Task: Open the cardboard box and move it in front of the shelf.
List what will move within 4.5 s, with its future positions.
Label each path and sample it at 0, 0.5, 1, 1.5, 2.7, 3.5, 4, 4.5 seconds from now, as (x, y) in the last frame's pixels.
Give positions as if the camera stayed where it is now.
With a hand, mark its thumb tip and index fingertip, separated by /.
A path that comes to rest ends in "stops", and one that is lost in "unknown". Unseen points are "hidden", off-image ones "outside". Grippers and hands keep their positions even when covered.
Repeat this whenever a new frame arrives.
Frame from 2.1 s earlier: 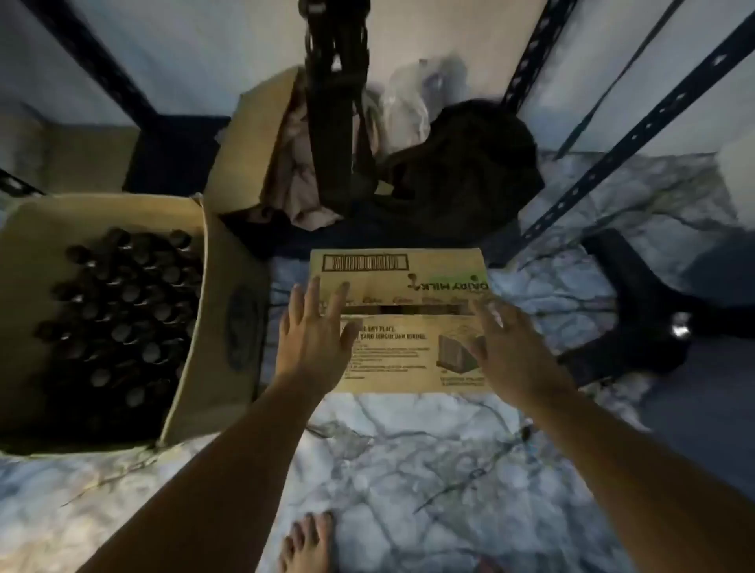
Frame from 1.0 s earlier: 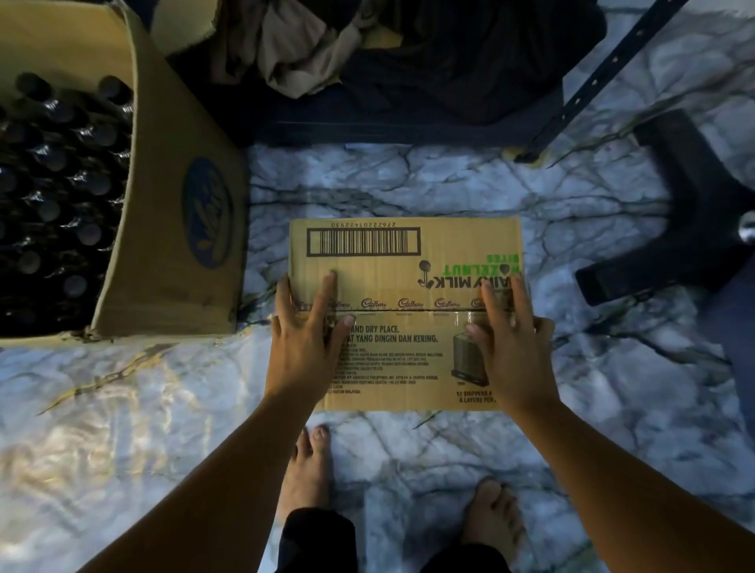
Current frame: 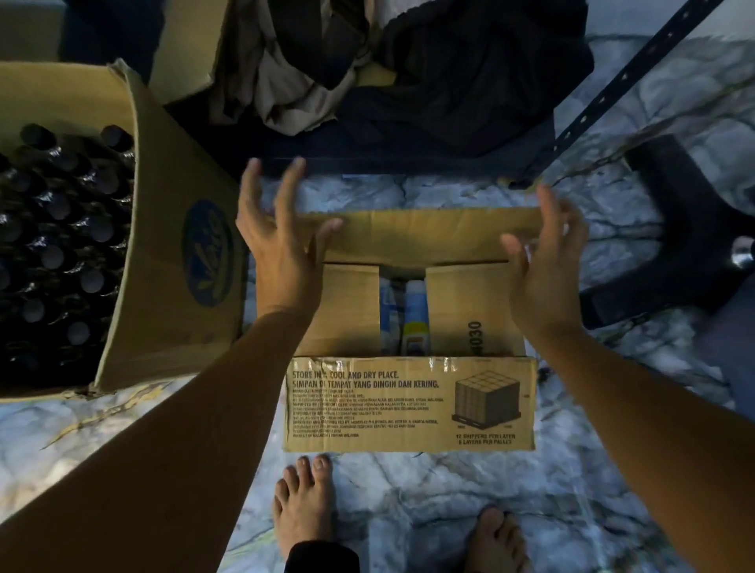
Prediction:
Cadbury cardboard box: (410, 328) (405, 318) (404, 328) (408, 359) (406, 356) (405, 368) (403, 352) (408, 356)
left hand: (336, 214)/(300, 170) (331, 248)/(310, 215) (342, 348)/(343, 342) (340, 407)/(329, 437) (405, 381)/(391, 314) (288, 397)/(254, 329) (302, 366)/(292, 311) (292, 397)/(299, 305)
right hand: (510, 232)/(543, 185) (486, 263)/(500, 224) (463, 357)/(464, 341) (479, 411)/(512, 448) (422, 385)/(428, 328) (595, 385)/(600, 328) (506, 371)/(508, 313) (519, 376)/(516, 302)

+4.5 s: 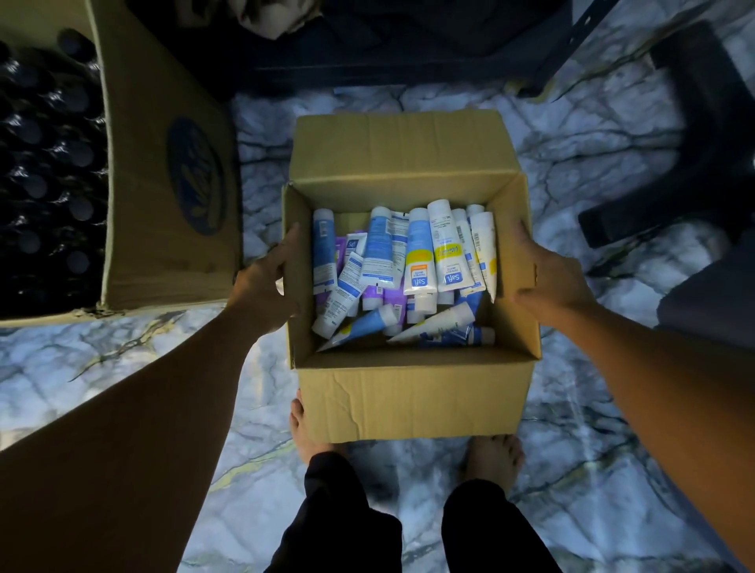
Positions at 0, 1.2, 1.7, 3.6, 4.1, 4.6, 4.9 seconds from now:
Cadbury cardboard box: (409, 274) hidden hidden outside outside outside outside

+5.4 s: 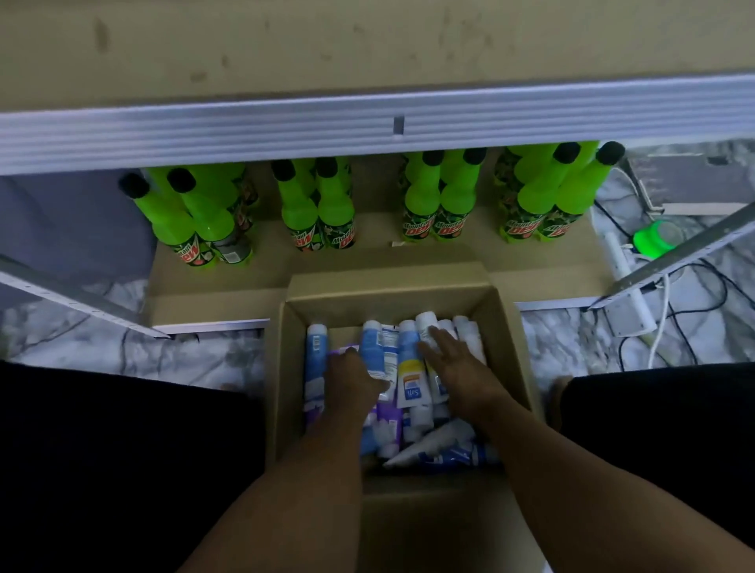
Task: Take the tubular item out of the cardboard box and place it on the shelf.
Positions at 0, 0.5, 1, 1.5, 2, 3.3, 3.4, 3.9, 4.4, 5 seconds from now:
blue tube with white cap: (373, 351) (366, 348) (383, 325) (555, 133) outside outside outside outside stops
white tube with blue stripe: (432, 348) (435, 353) (456, 330) (656, 148) outside outside outside outside stops
left hand: (394, 383)/(364, 355) (362, 368)/(359, 352) (384, 314)/(380, 306) (621, 38)/outside outside outside outside outside (386, 297)/(397, 286) (388, 343)/(388, 339)
right hand: (443, 392)/(422, 332) (449, 410)/(431, 373) (469, 305)/(470, 311) outside/(740, 39) unknown

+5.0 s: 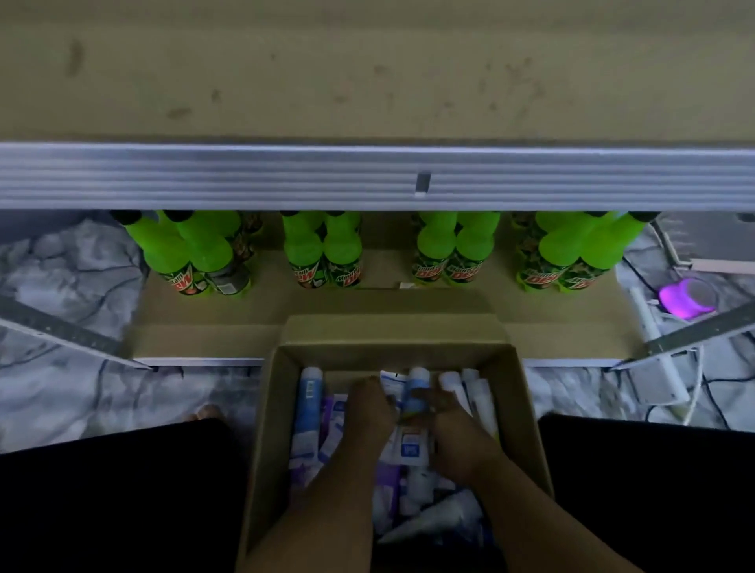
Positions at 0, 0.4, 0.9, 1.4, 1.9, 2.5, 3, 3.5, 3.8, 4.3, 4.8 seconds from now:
white tube with blue stripe: (390, 404) (394, 408) (391, 410) (443, 359) (714, 35) outside outside outside outside stops
blue tube with white cap: (414, 417) (416, 415) (440, 396) (503, 347) outside outside outside outside outside stops
left hand: (388, 395)/(388, 390) (400, 396)/(385, 381) (395, 411)/(393, 382) (455, 365)/(440, 305) unknown
right hand: (409, 422)/(403, 414) (408, 439)/(403, 403) (458, 384)/(450, 390) (559, 334)/(567, 341) unknown

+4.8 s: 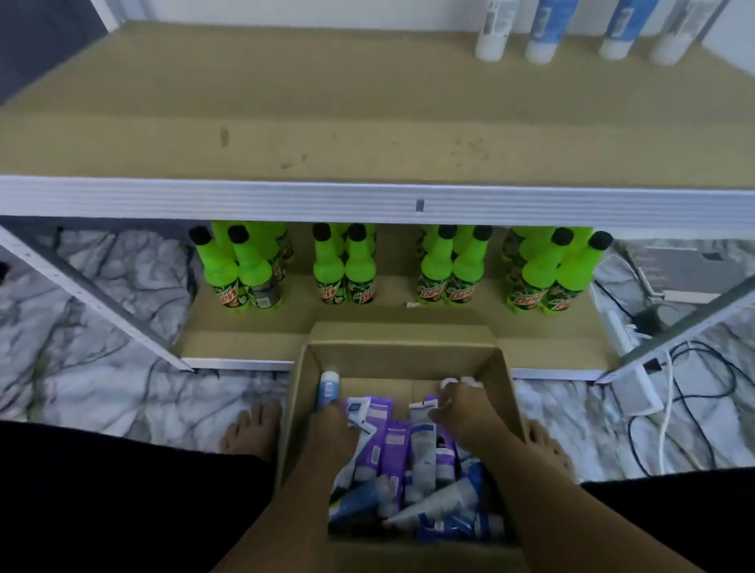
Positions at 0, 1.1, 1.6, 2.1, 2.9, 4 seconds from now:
white tube with blue stripe: (354, 442) (363, 434) (366, 334) (356, 51) (357, 11) outside
white tube with blue stripe: (423, 447) (426, 424) (439, 328) (481, 28) outside outside
left hand: (353, 424)/(347, 417) (373, 407)/(370, 403) (372, 284)/(360, 269) outside (378, 37)/outside outside
right hand: (433, 408)/(444, 403) (425, 428)/(433, 390) (439, 335)/(463, 271) (468, 85)/outside (438, 60)/outside outside

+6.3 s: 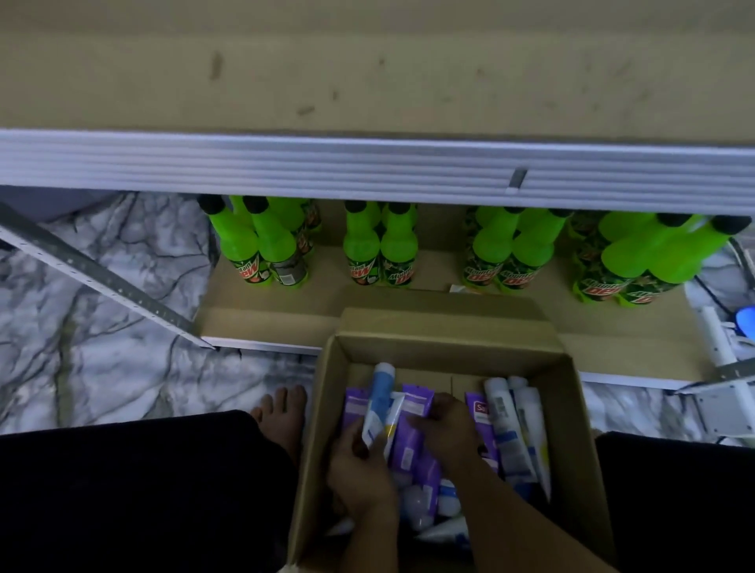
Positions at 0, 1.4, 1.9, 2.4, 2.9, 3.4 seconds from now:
blue tube with white cap: (377, 405) hidden outside outside outside outside
purple tube with white cap: (408, 432) outside outside outside outside outside

